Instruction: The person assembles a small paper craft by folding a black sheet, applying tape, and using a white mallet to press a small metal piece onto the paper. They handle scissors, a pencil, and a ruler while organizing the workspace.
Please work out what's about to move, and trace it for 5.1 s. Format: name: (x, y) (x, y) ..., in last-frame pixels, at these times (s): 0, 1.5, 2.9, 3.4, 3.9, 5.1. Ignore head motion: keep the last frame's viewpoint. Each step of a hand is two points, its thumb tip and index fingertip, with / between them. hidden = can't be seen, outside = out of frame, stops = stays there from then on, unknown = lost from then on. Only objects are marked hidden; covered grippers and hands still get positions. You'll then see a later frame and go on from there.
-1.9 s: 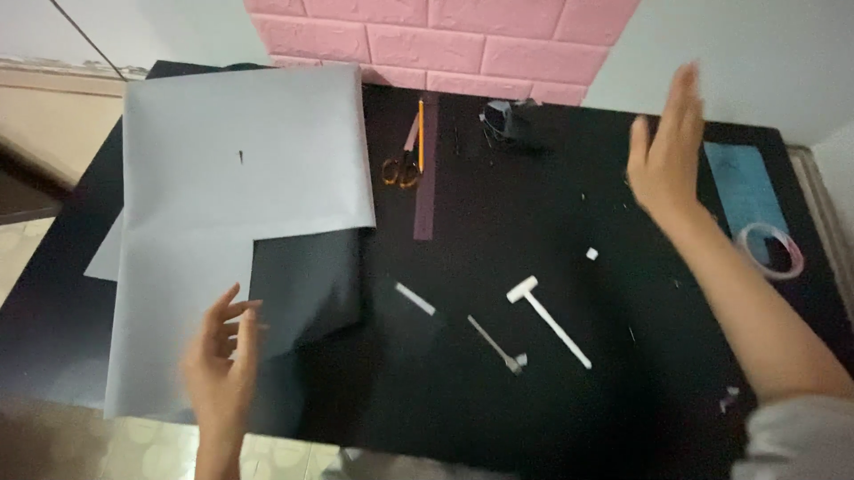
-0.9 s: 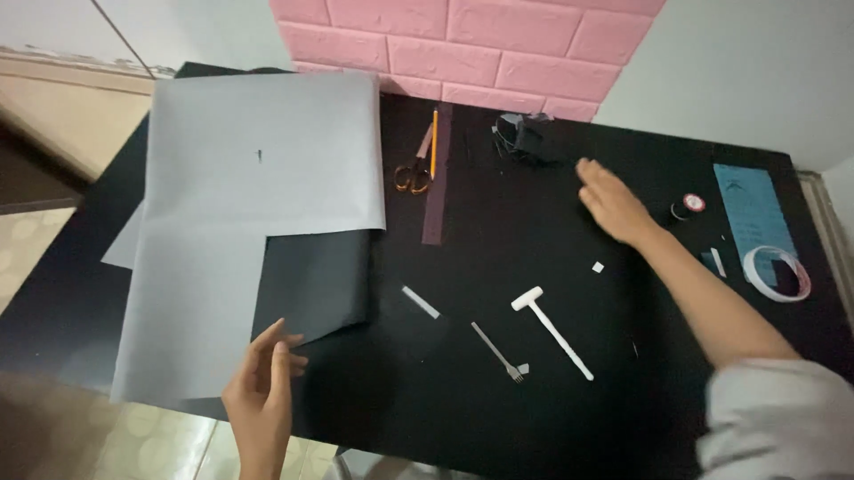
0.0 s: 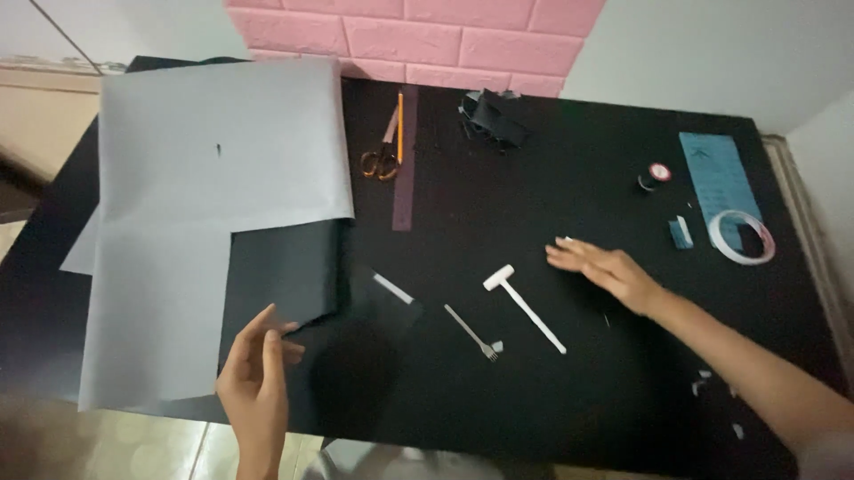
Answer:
small white paper scrap: (567, 240) hidden (556, 356) (479, 395) hidden (793, 406)
left hand: (271, 333)/(273, 309) (260, 343)/(270, 320) (465, 382)/(476, 368) (479, 384)/(482, 379) (472, 379)/(480, 384) (426, 360)/(473, 355)
right hand: (580, 266)/(549, 258) (569, 244)/(568, 242) (542, 351)/(547, 350) (487, 395)/(484, 395) (485, 385)/(488, 389) (809, 391)/(804, 394)

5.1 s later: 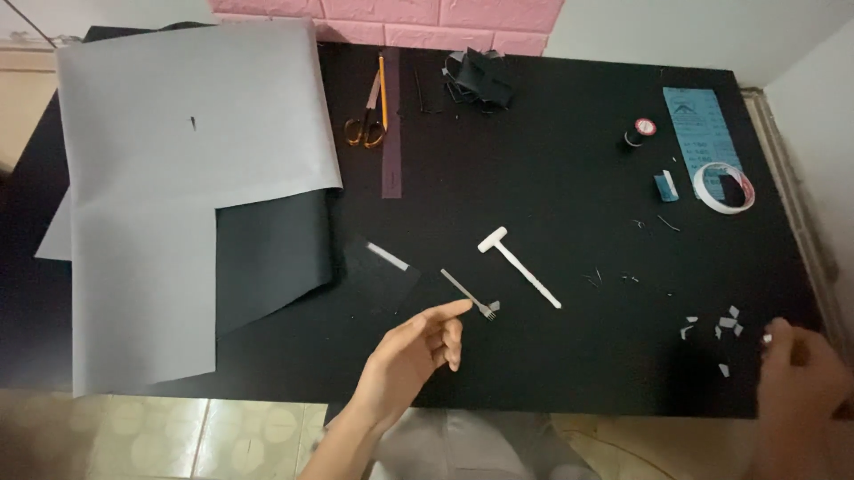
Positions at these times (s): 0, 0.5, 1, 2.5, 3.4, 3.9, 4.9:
small white paper scrap: (767, 339) (768, 292) stops
left hand: (424, 313)/(470, 308) (405, 312)/(452, 310) (395, 307)/(440, 306) (359, 294)/(403, 287) (350, 291)/(390, 283) (334, 301)/(365, 285) (317, 305)/(351, 291)
right hand: (781, 325)/(777, 328) (790, 290)/(804, 273) (601, 254)/(613, 218) outside (605, 78)/(603, 51) (696, 223)/(695, 217) unknown

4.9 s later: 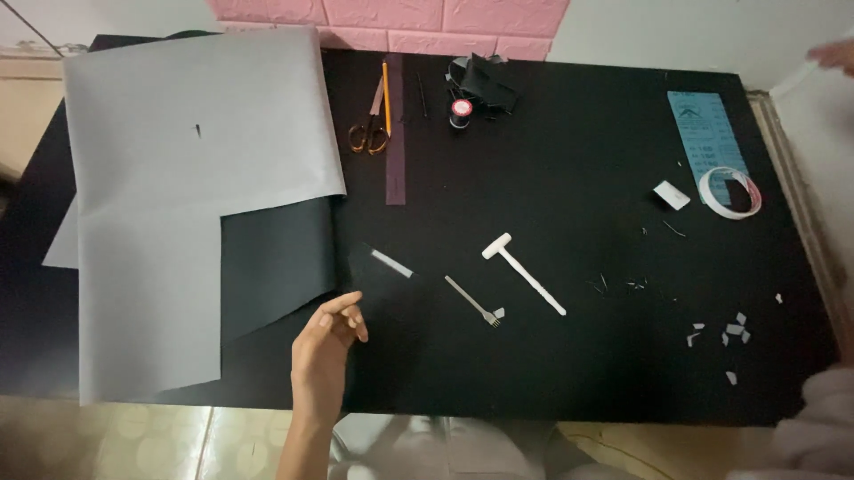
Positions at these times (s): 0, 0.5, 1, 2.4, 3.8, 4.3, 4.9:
white tape roll: (730, 192) (730, 192) (730, 192) (730, 192) (730, 192) (751, 142) (547, 82)
left hand: (328, 314)/(361, 299) (325, 314)/(357, 297) (335, 323)/(354, 309) (349, 318)/(368, 306) (347, 320)/(367, 308) (345, 318)/(364, 305) (343, 313)/(362, 301)

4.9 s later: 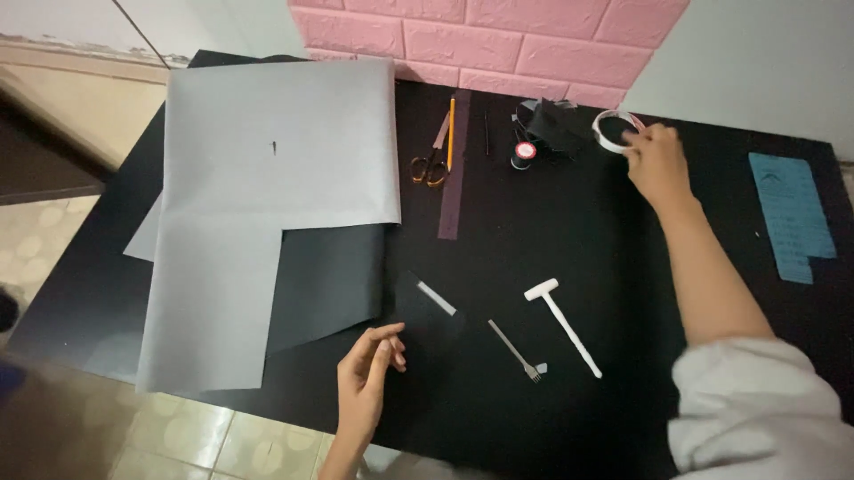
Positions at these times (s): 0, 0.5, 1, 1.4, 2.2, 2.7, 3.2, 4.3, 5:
white mallet: (563, 324) (563, 324) (584, 304) (607, 299) (609, 313) stops
metal pronged chisel: (515, 351) (515, 351) (515, 351) (515, 351) (621, 299) (601, 315) (542, 337) (523, 317) (657, 303)
white tape roll: (618, 131) (624, 149) stops
small black leather piece: (427, 315) (427, 315) (444, 308) (469, 313) (499, 278) (472, 278) (500, 356) (517, 325) (527, 301)
small gray rectangular piece: (436, 297) (436, 297) (450, 294) (473, 301) (505, 278) (524, 338) stops
left hand: (387, 340)/(405, 330) (392, 347)/(405, 330) (441, 344)/(435, 318) (441, 321)/(437, 291) (489, 286)/(479, 269) (456, 282)/(448, 279) (507, 420)/(498, 371) (486, 344)/(494, 330) (502, 302)/(502, 285)
right hand: (629, 154)/(624, 134) (736, 352)/(766, 329) (592, 306)/(593, 307) (616, 303)/(619, 302) (628, 306)/(625, 304) (598, 311)/(569, 314) (525, 357)/(527, 358) (510, 314)/(510, 323) (664, 283)/(637, 296)

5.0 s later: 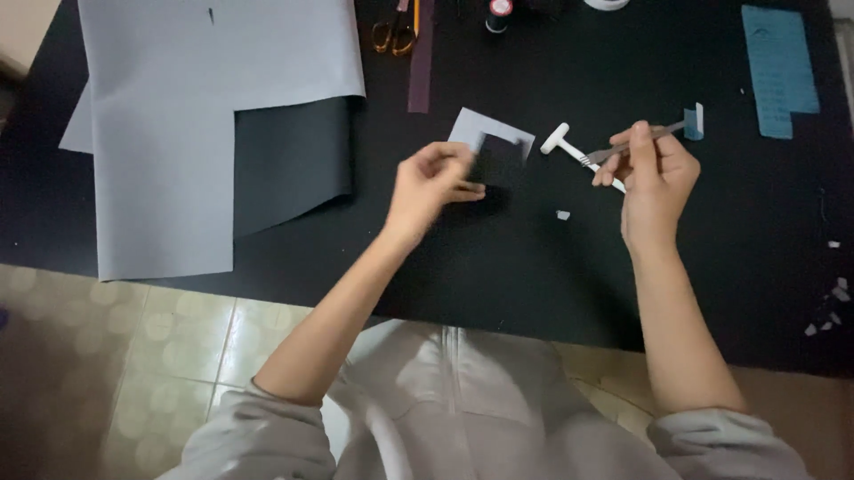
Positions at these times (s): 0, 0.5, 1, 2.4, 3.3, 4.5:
white mallet: (584, 160) (584, 160) (584, 160) (584, 160) (584, 160) (553, 191)
metal pronged chisel: (631, 143) (609, 154) (603, 145) (481, 187) stops
small black leather piece: (499, 163) (479, 190) (471, 180) (488, 164) (484, 158) (484, 158)
left hand: (472, 162)/(473, 149) (454, 203)/(457, 191) (519, 253)/(491, 207) (470, 209)/(476, 184) (461, 183)/(483, 158) (482, 208)/(483, 200)
right hand: (639, 119)/(611, 141) (609, 133)/(586, 154) (619, 120)/(583, 142) (468, 193)/(471, 200) (461, 198)/(471, 209) (584, 229)/(578, 211)

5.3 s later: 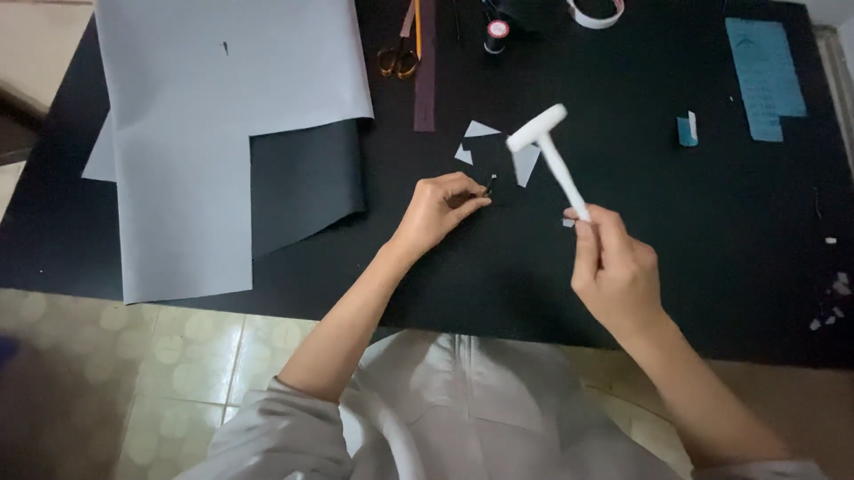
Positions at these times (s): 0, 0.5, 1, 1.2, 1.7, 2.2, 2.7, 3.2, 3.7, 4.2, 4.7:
white mallet: (558, 168) (528, 207) (534, 200) (552, 183) (544, 185) (544, 176) (533, 174) (514, 178) (492, 189) (492, 187) (485, 226)
small black leather piece: (491, 165) (491, 165) (491, 165) (491, 165) (491, 165) (491, 165) (487, 156) (481, 151) (486, 149) (488, 151) (483, 192)
left hand: (489, 202)/(487, 196) (488, 200)/(485, 194) (487, 202)/(487, 196) (487, 200)/(487, 194) (487, 201)/(487, 194) (487, 201)/(486, 196) (496, 200)/(495, 193) (472, 192)/(488, 182) (477, 201)/(484, 189) (481, 200)/(487, 188) (474, 183)/(491, 160)
right hand: (583, 224)/(574, 217) (554, 247)/(551, 241) (559, 248)/(554, 247) (573, 237)/(564, 228) (565, 233)/(561, 228) (565, 232)/(548, 216) (498, 188)/(499, 180) (507, 185)/(512, 188) (499, 196)/(495, 194) (495, 193)/(495, 192) (497, 228)/(493, 219)

